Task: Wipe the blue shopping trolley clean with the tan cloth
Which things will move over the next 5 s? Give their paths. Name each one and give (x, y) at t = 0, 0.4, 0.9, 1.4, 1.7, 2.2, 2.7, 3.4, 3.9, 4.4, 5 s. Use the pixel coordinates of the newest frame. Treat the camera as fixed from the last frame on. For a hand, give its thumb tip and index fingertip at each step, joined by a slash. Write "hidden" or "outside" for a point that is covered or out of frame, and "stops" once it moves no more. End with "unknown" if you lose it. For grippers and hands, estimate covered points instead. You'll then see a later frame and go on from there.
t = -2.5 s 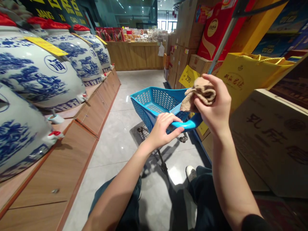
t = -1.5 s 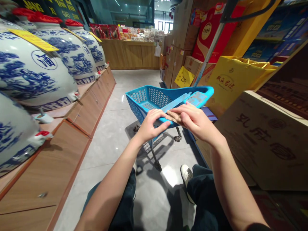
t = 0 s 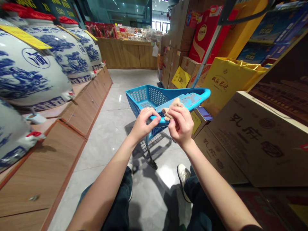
tan cloth: (173, 108) (177, 105) (175, 105) (179, 103) (177, 103) (184, 101) (180, 102) (178, 101) (180, 100) (182, 99) (176, 101)
left hand: (161, 117)/(159, 121) (162, 117)/(158, 121) (156, 113)/(149, 120) (142, 108)/(145, 113) (157, 115)/(160, 111) (160, 119)/(160, 109) stops
right hand: (172, 119)/(167, 112) (178, 116)/(173, 108) (174, 118)/(169, 108) (179, 115)/(175, 106) (178, 113)/(173, 106) (186, 109)/(181, 105) (181, 111)/(176, 106) (180, 109)/(175, 105) (182, 107)/(178, 104) (184, 105)/(179, 103) (176, 107)/(172, 105)

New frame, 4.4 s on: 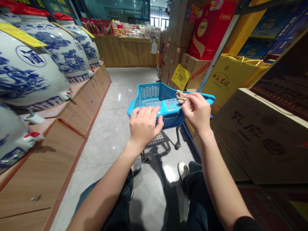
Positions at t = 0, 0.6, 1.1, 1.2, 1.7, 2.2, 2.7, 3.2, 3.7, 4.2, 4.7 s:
tan cloth: (182, 97) (176, 99) (169, 101) (167, 101) (168, 100) (176, 97) (184, 97) (184, 96) (180, 97) (168, 101) (167, 102)
right hand: (184, 103)/(179, 101) (176, 105)/(172, 103) (173, 107)/(168, 105) (171, 108)/(166, 106) (174, 107)/(168, 105) (178, 104)/(173, 101) (185, 102)/(180, 100) (184, 102)/(180, 99) (181, 103)/(176, 101) (171, 109)/(166, 104) (169, 113)/(163, 107)

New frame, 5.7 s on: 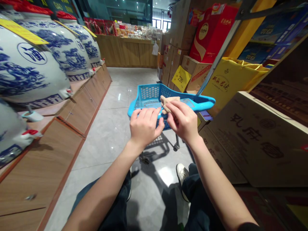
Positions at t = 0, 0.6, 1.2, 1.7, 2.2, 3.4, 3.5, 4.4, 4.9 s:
tan cloth: (167, 103) (181, 99) (174, 102) (174, 102) (176, 101) (182, 98) (174, 99) (170, 100) (170, 100)
right hand: (171, 113)/(165, 106) (182, 106)/(176, 101) (176, 110)/(171, 103) (176, 111)/(170, 103) (178, 109)/(173, 103) (182, 102)/(177, 101) (176, 104)/(171, 102) (173, 101)/(169, 102) (173, 102)/(173, 101)

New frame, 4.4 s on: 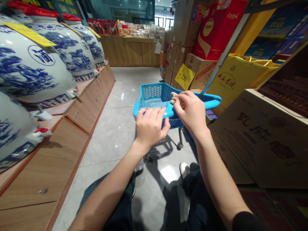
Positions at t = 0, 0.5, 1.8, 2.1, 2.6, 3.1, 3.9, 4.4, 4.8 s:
tan cloth: (175, 98) (175, 98) (175, 99) (180, 99) (176, 100) (174, 102) (190, 99) (186, 98) (187, 99)
right hand: (178, 99)/(173, 100) (178, 100)/(177, 99) (179, 105)/(172, 102) (183, 105)/(176, 102) (180, 108)/(173, 105) (178, 107)/(172, 106) (191, 96)/(190, 102) (182, 102)/(178, 99) (183, 102)/(180, 102)

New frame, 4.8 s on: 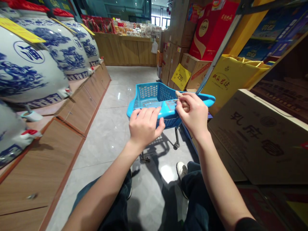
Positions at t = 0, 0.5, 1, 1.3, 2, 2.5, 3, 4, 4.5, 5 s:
tan cloth: (182, 99) (186, 97) (186, 97) (176, 101) (178, 98) (175, 99) (180, 98) (175, 98) (177, 96) (182, 95)
right hand: (178, 102)/(176, 102) (184, 100)/(181, 100) (184, 100)/(182, 100) (175, 104)/(171, 104) (175, 102)/(172, 102) (175, 104)/(170, 103) (180, 105)/(173, 104) (171, 101)/(169, 102) (172, 96)/(171, 100) (178, 97)/(176, 100)

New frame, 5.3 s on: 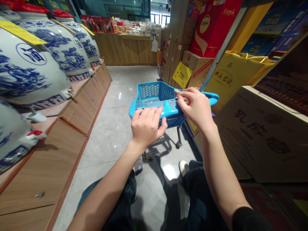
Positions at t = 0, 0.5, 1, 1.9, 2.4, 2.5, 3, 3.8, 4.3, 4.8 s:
tan cloth: (180, 95) (182, 96) (188, 95) (186, 96) (183, 96) (176, 97) (173, 98) (187, 95) (179, 96) (169, 97)
right hand: (179, 97)/(175, 100) (182, 103)/(176, 101) (190, 102)/(183, 98) (184, 98)/(178, 97) (180, 100)/(176, 100) (173, 105)/(169, 103) (173, 104)/(169, 103) (186, 99)/(181, 99) (177, 101)/(173, 102) (169, 102)/(165, 103)

